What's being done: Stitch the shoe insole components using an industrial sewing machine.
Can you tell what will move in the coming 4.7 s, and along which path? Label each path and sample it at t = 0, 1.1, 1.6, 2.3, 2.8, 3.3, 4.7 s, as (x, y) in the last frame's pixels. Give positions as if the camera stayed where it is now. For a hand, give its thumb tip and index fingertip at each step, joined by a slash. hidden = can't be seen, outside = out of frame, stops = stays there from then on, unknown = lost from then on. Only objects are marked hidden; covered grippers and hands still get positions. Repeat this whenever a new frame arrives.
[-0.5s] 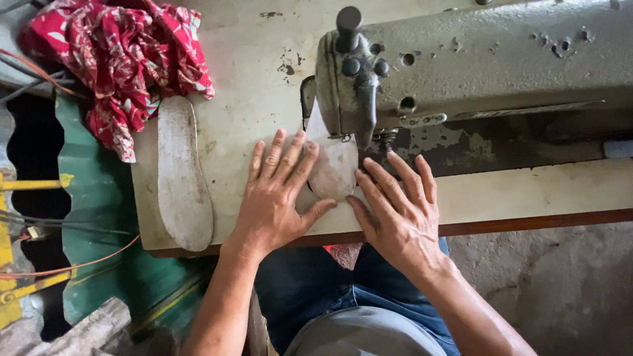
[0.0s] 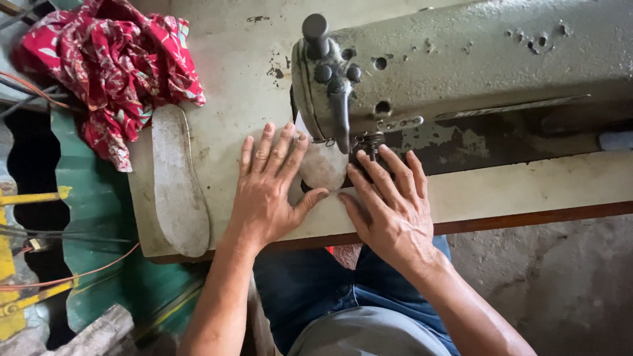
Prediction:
white shoe insole: (320, 156) (325, 152) (276, 141) (349, 197) (352, 189) (354, 182) (345, 168)
left hand: (326, 192)/(304, 137) (303, 115)/(286, 73) (285, 147)/(268, 118) (365, 261)/(340, 213) (361, 243)/(345, 203) (306, 188)/(307, 157) (292, 43)/(308, 43)
right hand: (341, 194)/(348, 168) (342, 192)/(355, 160) (344, 188)/(358, 152) (353, 180)/(375, 148) (361, 178)/(375, 150) (352, 225)/(365, 170) (332, 204)/(365, 152)

